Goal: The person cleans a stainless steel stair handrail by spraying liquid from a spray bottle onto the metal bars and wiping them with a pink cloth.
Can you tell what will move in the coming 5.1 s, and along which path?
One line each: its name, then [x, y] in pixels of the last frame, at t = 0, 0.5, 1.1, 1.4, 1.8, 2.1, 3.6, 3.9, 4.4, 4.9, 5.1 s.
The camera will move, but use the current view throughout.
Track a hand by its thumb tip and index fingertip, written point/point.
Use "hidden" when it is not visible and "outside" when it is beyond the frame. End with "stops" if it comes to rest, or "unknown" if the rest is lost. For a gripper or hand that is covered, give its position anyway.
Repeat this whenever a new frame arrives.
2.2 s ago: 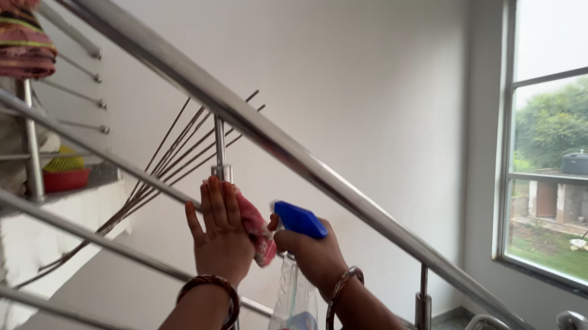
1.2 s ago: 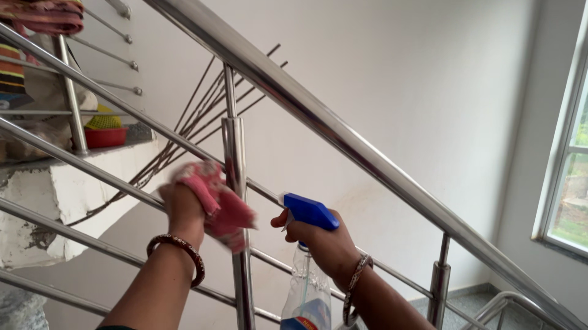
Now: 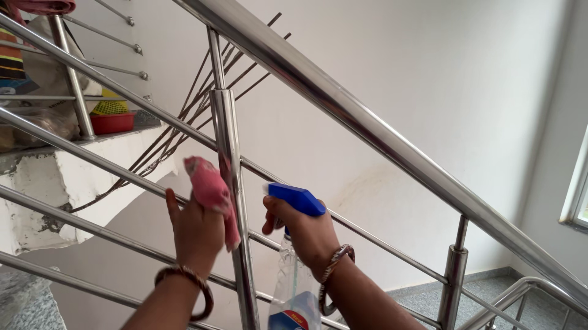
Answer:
pink floral cloth: [210, 192] [237, 190] [232, 251] [240, 236] [238, 236] [237, 242] [239, 297] [247, 302] [245, 300] [241, 304] [249, 302]
clear spray bottle with blue trigger head: [295, 270] [312, 288] [311, 303] [306, 306] [302, 313] [302, 315] outside outside outside outside outside
left hand: [227, 189]/[222, 179] [255, 195]/[222, 175] [259, 256]/[235, 236] [256, 232]/[237, 225] [240, 224]/[248, 221] [244, 225]/[247, 225] [265, 284]/[234, 278] [262, 292]/[248, 288] [262, 284]/[253, 271] [270, 290]/[258, 277] [260, 284]/[250, 279]
right hand: [268, 199]/[268, 214] [287, 234]/[287, 250] [286, 262]/[282, 265] [280, 268]/[278, 275] [277, 281]/[275, 286] [275, 281]/[273, 286] [272, 306]/[274, 303] [272, 312]/[275, 311] [265, 325]/[263, 321] [268, 325]/[270, 316] outside/[273, 319]

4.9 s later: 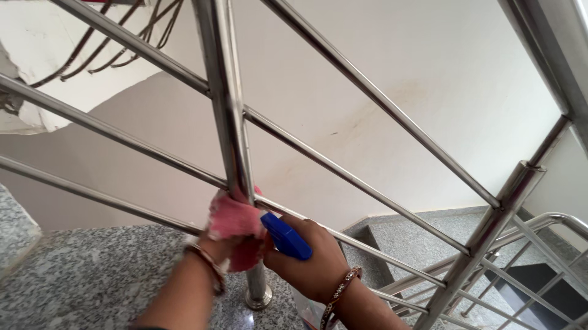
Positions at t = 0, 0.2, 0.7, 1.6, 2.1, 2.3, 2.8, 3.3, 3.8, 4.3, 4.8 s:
pink floral cloth: [236, 225] [247, 224] [242, 241] [255, 269] [253, 283] [246, 296] [263, 292] [305, 222] [337, 201] [339, 213] [344, 226]
clear spray bottle with blue trigger head: [306, 289] [310, 292] [302, 291] [313, 316] [332, 327] [333, 326] [345, 328] [385, 303] [434, 274] [438, 286] [433, 299]
left hand: [273, 213]/[260, 196] [262, 205]/[249, 197] [274, 241]/[240, 220] [267, 261]/[260, 260] [269, 278]/[257, 268] [269, 297]/[260, 289] [261, 312]/[267, 298] [294, 193]/[311, 197] [313, 177]/[332, 171] [306, 192]/[332, 184] [323, 204]/[349, 195]
right hand: [270, 259]/[272, 247] [274, 268]/[276, 251] [276, 279]/[278, 264] [273, 292]/[279, 276] [283, 304]/[282, 281] [281, 303]/[284, 285] [298, 292]/[303, 277] [339, 277]/[345, 262] [381, 215]/[383, 230] [376, 220]/[387, 244] [382, 235]/[397, 264]

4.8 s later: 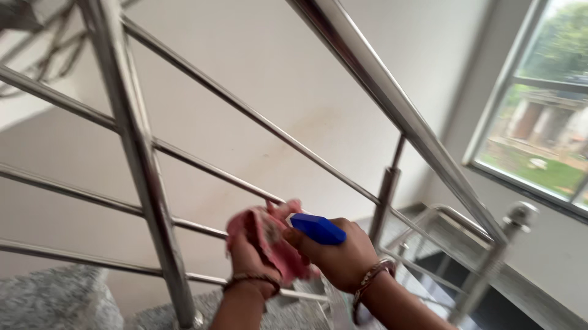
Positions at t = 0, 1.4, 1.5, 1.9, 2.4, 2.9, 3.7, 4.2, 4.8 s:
pink floral cloth: [269, 240] [277, 222] [294, 228] [332, 249] [344, 254] [307, 238] [205, 178] [201, 250] [254, 251]
clear spray bottle with blue trigger head: [338, 286] [364, 286] [372, 288] [392, 305] [404, 315] [391, 315] [310, 281] [312, 295] [351, 297]
left hand: [248, 223]/[271, 212] [303, 223]/[290, 226] [323, 239]/[306, 241] [362, 264]/[348, 265] [370, 271]/[357, 272] [344, 255]/[334, 246] [218, 201]/[234, 167] [232, 250]/[221, 214] [291, 261]/[283, 251]
right hand: [294, 241]/[311, 263] [331, 264]/[334, 252] [340, 270]/[342, 257] [366, 287]/[365, 271] [378, 296]/[375, 274] [362, 292]/[356, 268] [278, 255]/[279, 233] [279, 270]/[278, 247] [324, 279]/[319, 258]

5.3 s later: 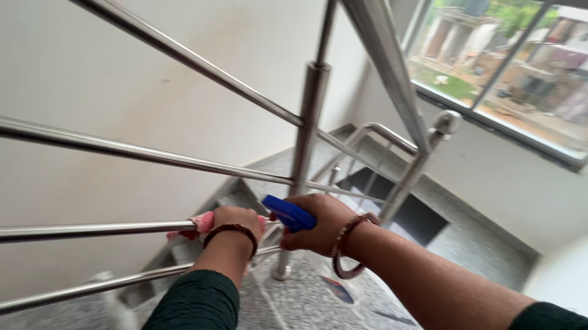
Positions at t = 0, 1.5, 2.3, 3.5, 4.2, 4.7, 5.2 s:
pink floral cloth: [210, 224] outside outside [63, 289] [211, 273] [235, 268] [230, 291]
clear spray bottle with blue trigger head: [322, 257] [239, 324] outside [298, 280] [337, 292] [346, 296] [333, 309]
left hand: [254, 227]/[247, 225] [34, 260]/[63, 199] outside/[3, 288] [147, 264]/[135, 268] [252, 258]/[246, 262] [279, 251]/[278, 250] [252, 259]/[243, 259]
right hand: [282, 245]/[274, 219] [155, 319]/[142, 258] outside/[100, 318] [265, 270]/[257, 242] [313, 287]/[301, 266] [321, 297]/[310, 276] [298, 303]/[292, 290]

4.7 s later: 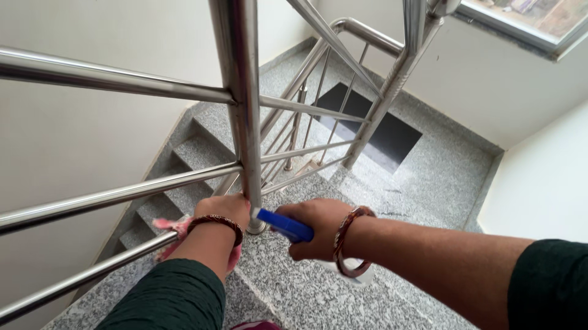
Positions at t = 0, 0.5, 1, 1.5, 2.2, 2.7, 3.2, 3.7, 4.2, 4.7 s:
pink floral cloth: [188, 237] [180, 269] outside outside [54, 285] [13, 309] outside hidden outside [2, 239]
clear spray bottle with blue trigger head: [323, 251] [306, 275] outside outside [205, 298] [188, 315] outside hidden outside [178, 242]
left hand: [240, 207]/[242, 204] [199, 227]/[193, 227] outside outside [138, 266]/[119, 261] [23, 293]/[10, 278] outside unknown
right hand: [291, 259]/[276, 234] [259, 276]/[250, 260] outside outside [141, 310]/[134, 284] outside/[88, 292] unknown

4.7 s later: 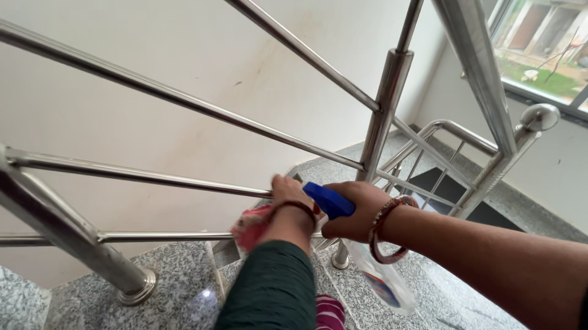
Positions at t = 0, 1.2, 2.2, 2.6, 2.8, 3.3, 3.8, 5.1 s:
pink floral cloth: [254, 226] [214, 226] [206, 219] [272, 212] [301, 211] [342, 233] [350, 230] [284, 137]
clear spray bottle with blue trigger head: [363, 252] [348, 265] [344, 262] [365, 249] [368, 249] [392, 258] [398, 255] [409, 242]
left hand: [311, 224]/[301, 202] [221, 192]/[209, 182] [202, 198]/[185, 189] [260, 194]/[245, 190] [289, 196]/[275, 195] [334, 235]/[332, 226] [344, 235]/[341, 233] [280, 98]/[282, 78]
right hand: [327, 234]/[321, 211] [289, 225]/[291, 194] [303, 237]/[300, 214] [328, 234]/[320, 209] [341, 228]/[332, 207] [366, 248]/[357, 228] [376, 237]/[371, 218] [376, 188]/[375, 163]

